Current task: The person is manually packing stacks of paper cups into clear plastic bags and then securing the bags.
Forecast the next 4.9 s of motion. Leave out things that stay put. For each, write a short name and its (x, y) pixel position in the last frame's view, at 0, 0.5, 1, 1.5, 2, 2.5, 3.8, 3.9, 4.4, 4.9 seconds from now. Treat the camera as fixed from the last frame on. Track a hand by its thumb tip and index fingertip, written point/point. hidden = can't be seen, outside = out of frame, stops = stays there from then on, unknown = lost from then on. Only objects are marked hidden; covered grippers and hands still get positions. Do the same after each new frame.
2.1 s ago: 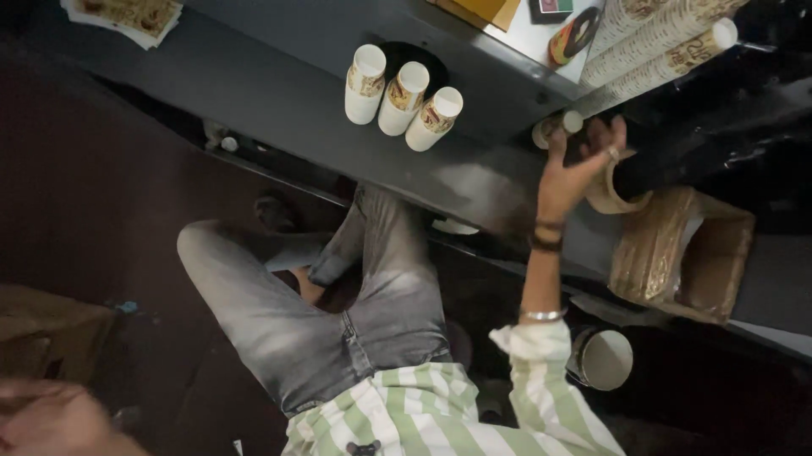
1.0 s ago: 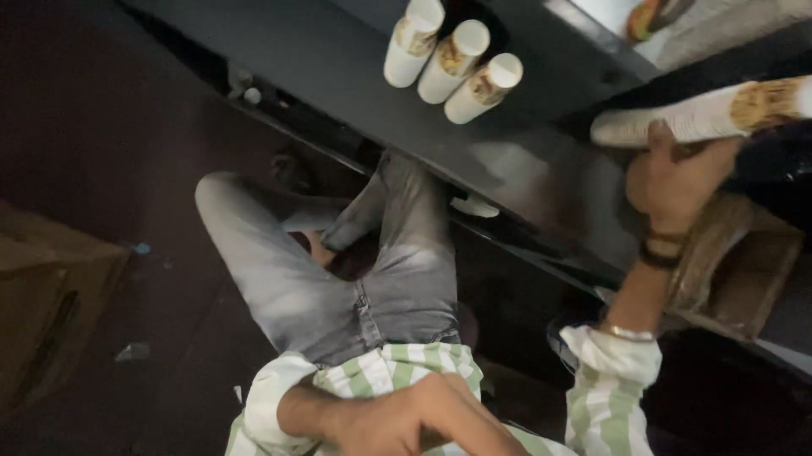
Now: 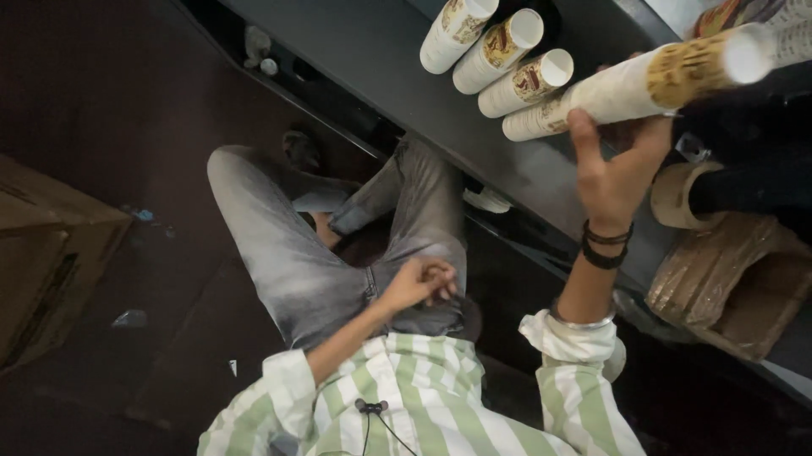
stack of paper cups: (535, 122) (554, 113) stops
stack of paper cups: (666, 79) (693, 82) (730, 96) (587, 144) (589, 142) (589, 142) (589, 142) (589, 142) (621, 154) (591, 178)
short stack of paper cups: hidden hidden hidden hidden hidden (811, 105) (644, 137) stops
left hand: (453, 273)/(458, 272) (444, 260)/(453, 262) (443, 260)/(451, 261) (444, 260)/(452, 261) (439, 256)/(447, 257) stops
right hand: (570, 115)/(624, 74) (586, 118)/(634, 79) (619, 123)/(697, 97) (542, 155)/(571, 143) outside (720, 128)/(802, 110) (619, 157)/(654, 141) (623, 153)/(664, 133) (593, 163)/(624, 142) (551, 181)/(590, 172)

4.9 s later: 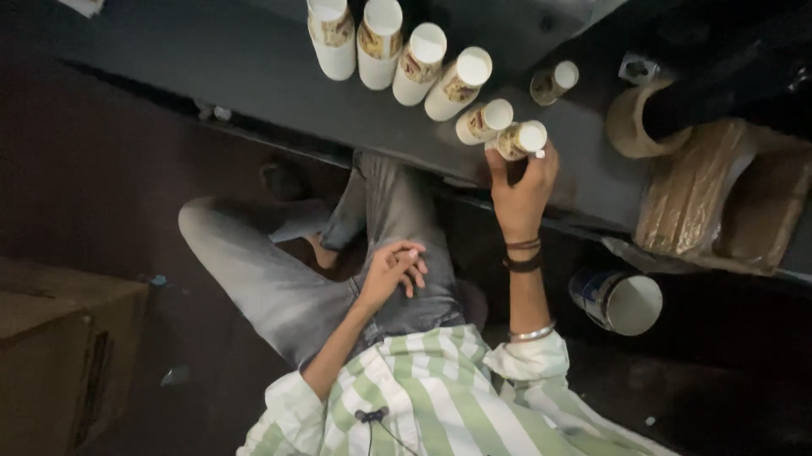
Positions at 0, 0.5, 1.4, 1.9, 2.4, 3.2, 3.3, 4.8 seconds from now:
stack of paper cups: (520, 139) (559, 135) (492, 105) stops
stack of paper cups: hidden hidden hidden outside (549, 118) (518, 128) stops
stack of paper cups: hidden hidden hidden hidden (650, 68) (629, 77) (663, 78) (551, 148)
short stack of paper cups: (553, 82) (553, 82) (572, 78) outside hidden hidden hidden hidden
right hand: (486, 153)/(523, 132) (508, 143)/(554, 111) (563, 76)/(599, 44) outside (565, 103)/(622, 65) (544, 122)/(597, 86) (560, 120)/(626, 84) (614, 139)/(684, 124)

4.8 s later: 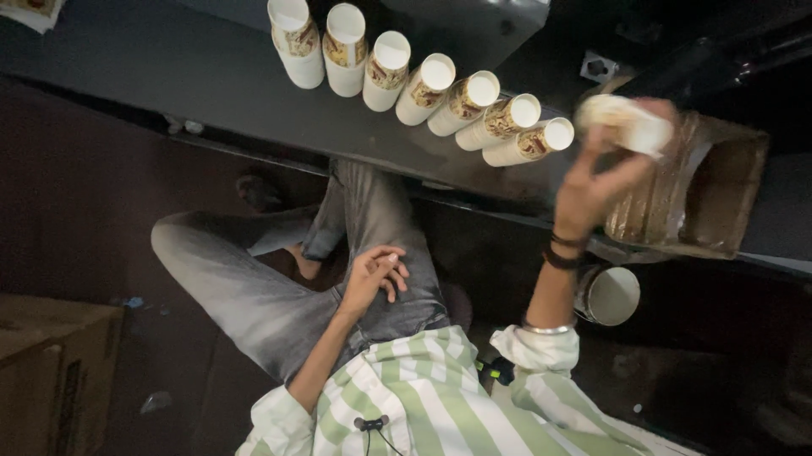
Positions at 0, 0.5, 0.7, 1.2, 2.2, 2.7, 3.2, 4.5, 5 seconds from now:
short stack of paper cups: (624, 124) (545, 67) stops
bundle of clear plastic bags: hidden hidden hidden hidden hidden hidden (758, 160) (694, 203) (704, 199)
right hand: (586, 132)/(651, 114) (561, 109)/(576, 97) (668, 152)/(677, 142) (688, 186)/(691, 179) (693, 175)/(698, 150) (683, 191)/(690, 174) (794, 167)/(803, 170) (715, 185)/(717, 173) (687, 200)/(691, 188)

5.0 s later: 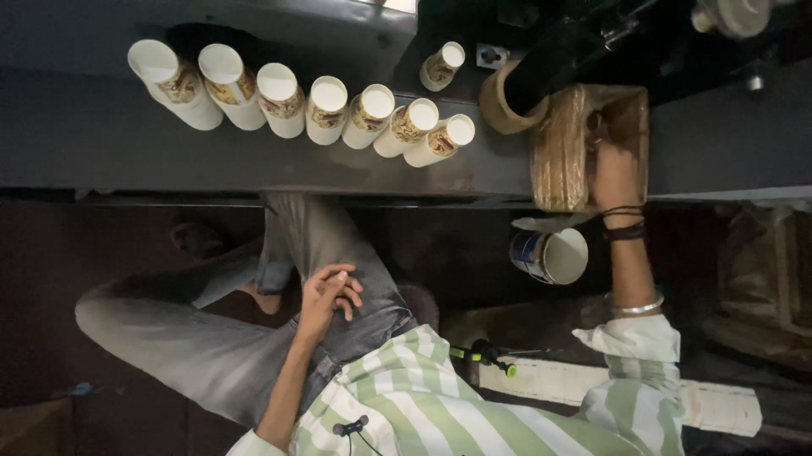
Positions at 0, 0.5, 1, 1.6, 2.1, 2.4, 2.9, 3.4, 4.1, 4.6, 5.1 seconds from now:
bundle of clear plastic bags: (608, 159) (614, 153) (621, 148) (678, 126) (376, 252) (295, 277) (291, 308) (298, 332) (290, 310) (299, 310) (262, 302)
left hand: (341, 273)/(353, 269) (343, 274)/(355, 269) (344, 273)/(354, 268) (346, 275)/(356, 270) (385, 314)/(351, 256) (339, 308)/(278, 274) (300, 340)/(240, 286) (292, 365)/(279, 325) (298, 310)/(308, 306) (311, 321)/(307, 321) (298, 302)/(301, 293)
right hand: (597, 162)/(598, 150) (591, 156)/(599, 141) (642, 127)/(641, 125) (713, 111)/(721, 106) (395, 226)/(400, 216) (315, 244)/(318, 211) (295, 283)/(291, 273) (307, 285)/(304, 279) (290, 267)/(280, 263) (296, 255)/(290, 252) (323, 254)/(314, 245)

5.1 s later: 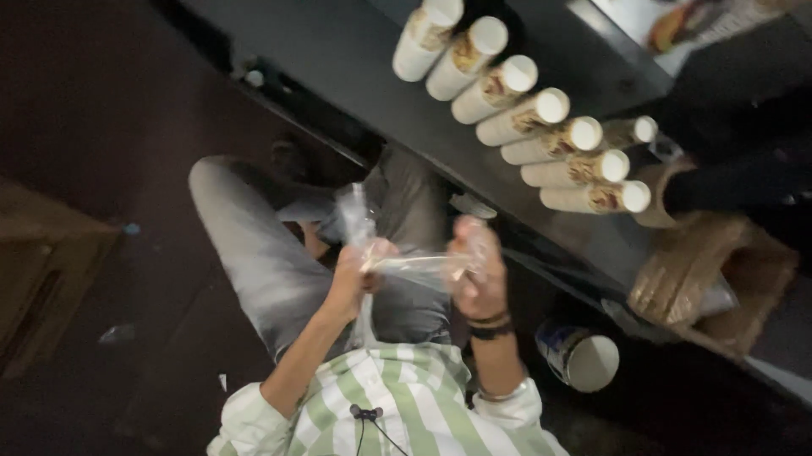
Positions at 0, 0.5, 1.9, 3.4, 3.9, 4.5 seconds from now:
stack of paper cups: (595, 198) (595, 198) (459, 267) hidden hidden hidden
bundle of clear plastic bags: (358, 247) (362, 239) (459, 203) (277, 265) (391, 255) (357, 230)
clear plastic bag: (425, 266) (364, 285) (451, 286) hidden hidden hidden
left hand: (388, 265)/(390, 259) (391, 247)/(391, 243) (476, 224)/(477, 230) (231, 246)/(267, 228) (396, 274)/(396, 259) (390, 243)/(394, 236)
right hand: (461, 242)/(455, 230) (431, 233)/(421, 236) (513, 229)/(511, 233) (370, 238)/(362, 224) (424, 212)/(434, 199) (417, 233)/(408, 219)

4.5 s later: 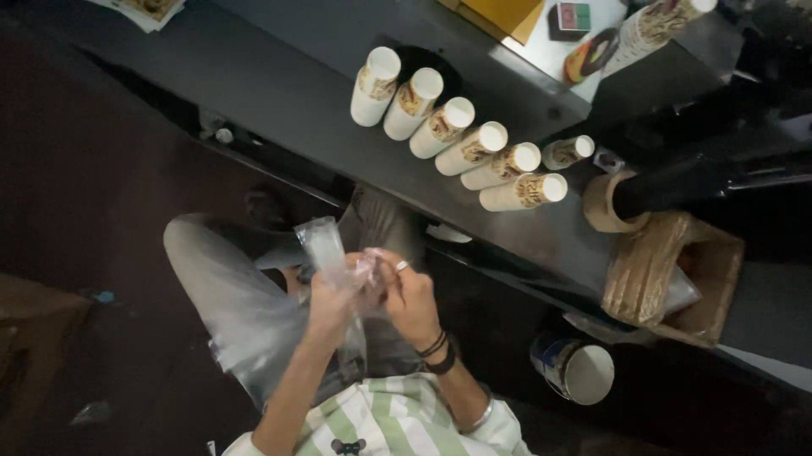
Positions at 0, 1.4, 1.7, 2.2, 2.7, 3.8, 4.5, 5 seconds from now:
stack of paper cups: (523, 193) (422, 294) (353, 382) (344, 353) hidden hidden hidden hidden
bundle of clear plastic bags: (330, 266) (398, 234) (352, 267) (322, 271) (117, 354) (372, 291) (345, 273) (390, 298)
clear plastic bag: (298, 323) (421, 310) (358, 372) (344, 349) hidden hidden hidden hidden
clear plastic bag: hidden hidden hidden hidden hidden hidden (370, 284) (340, 363)
left hand: (363, 275)/(367, 267) (421, 249)/(423, 250) (375, 300)/(375, 294) (344, 311)/(343, 289) (53, 358)/(114, 321) (366, 311)/(355, 285) (363, 280)/(366, 279) (395, 322)/(396, 322)
right hand: (386, 262)/(375, 250) (457, 249)/(455, 247) (368, 330)/(361, 342) (346, 308)/(336, 286) (390, 253)/(367, 253) (413, 249)/(411, 259) (397, 261)/(391, 276) (415, 321)/(405, 318)

